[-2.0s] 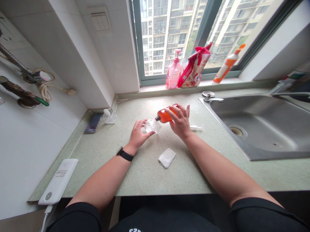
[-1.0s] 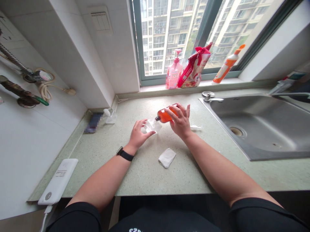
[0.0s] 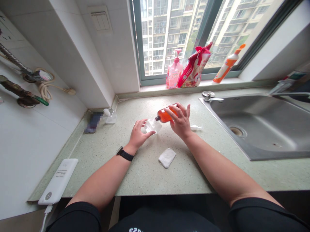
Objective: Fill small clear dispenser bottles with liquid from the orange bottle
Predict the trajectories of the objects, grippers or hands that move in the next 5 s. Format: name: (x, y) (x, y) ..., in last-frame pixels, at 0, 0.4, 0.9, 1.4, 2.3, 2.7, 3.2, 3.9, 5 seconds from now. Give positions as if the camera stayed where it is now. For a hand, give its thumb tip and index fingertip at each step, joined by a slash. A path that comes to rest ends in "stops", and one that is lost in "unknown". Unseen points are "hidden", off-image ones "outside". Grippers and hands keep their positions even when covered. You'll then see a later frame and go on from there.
orange bottle: (167, 115) (167, 115) (167, 115) (167, 115) (184, 108) (180, 110) stops
folded white tissue: (167, 158) (167, 158) (167, 158) (167, 158) (167, 158) (167, 158) (167, 158) (166, 159) (169, 120)
right hand: (172, 117)/(164, 108) (172, 117)/(164, 109) (171, 118)/(164, 108) (170, 119)/(165, 109) (177, 112)/(185, 105) (175, 115)/(182, 107) (188, 104)/(195, 98) (168, 155)/(165, 152) (168, 120)/(166, 119)

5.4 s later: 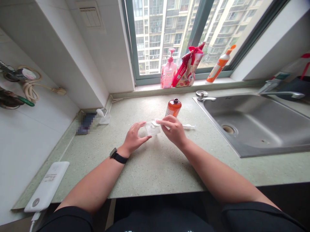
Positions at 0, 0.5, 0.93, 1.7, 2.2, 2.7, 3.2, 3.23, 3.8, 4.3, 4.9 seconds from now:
folded white tissue: (157, 123) (155, 125) (160, 125) (160, 127) (162, 126) (157, 127) (156, 127) (156, 127) (155, 127) (159, 135) (157, 147)
right hand: (161, 124)/(155, 123) (158, 128)/(153, 127) (159, 125)/(158, 130) (159, 125)/(157, 129) (159, 123)/(159, 128) (158, 128)/(153, 129) (157, 132)/(151, 132) (157, 132)/(151, 132) (158, 130)/(151, 130) (158, 133)/(157, 134) (175, 123)/(175, 121)

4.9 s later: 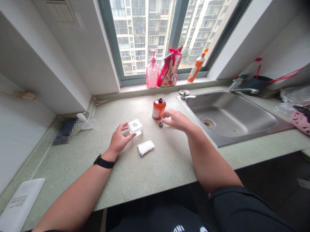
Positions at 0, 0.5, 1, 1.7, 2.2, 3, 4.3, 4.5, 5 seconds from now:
white pump head with tube: (171, 125) (171, 125) (157, 116) (150, 118) (147, 121) (138, 124) stops
right hand: (162, 122)/(161, 120) (173, 128)/(172, 124) (160, 122)/(159, 119) (150, 121)/(151, 117) (145, 125)/(144, 120) (139, 127)/(137, 124) (139, 127)/(139, 121) (144, 122)/(142, 118) (145, 122)/(142, 117)

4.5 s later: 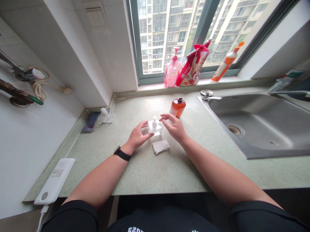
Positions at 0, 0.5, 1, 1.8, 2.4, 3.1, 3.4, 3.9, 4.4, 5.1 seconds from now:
clear square dispenser bottle: (155, 129) (155, 129) (154, 129) (155, 128) (154, 129) (153, 128) (160, 124) (205, 105) (198, 110) (198, 111)
white pump head with tube: (155, 121) (155, 122) (155, 121) (155, 121) (156, 123) (158, 122) (168, 116) (218, 99) (203, 102) (202, 102)
left hand: (155, 134)/(150, 122) (155, 134)/(149, 122) (155, 134)/(149, 122) (154, 134)/(149, 122) (155, 135)/(151, 122) (156, 135)/(149, 122) (151, 131)/(149, 120) (147, 126)/(147, 121) stops
right hand: (162, 121)/(160, 117) (163, 121)/(160, 115) (160, 124)/(157, 117) (163, 122)/(160, 115) (156, 128)/(153, 123) (154, 126)/(155, 123) (165, 121)/(163, 117) (215, 98)/(214, 95) (201, 104)/(202, 103) (209, 105)/(212, 99)

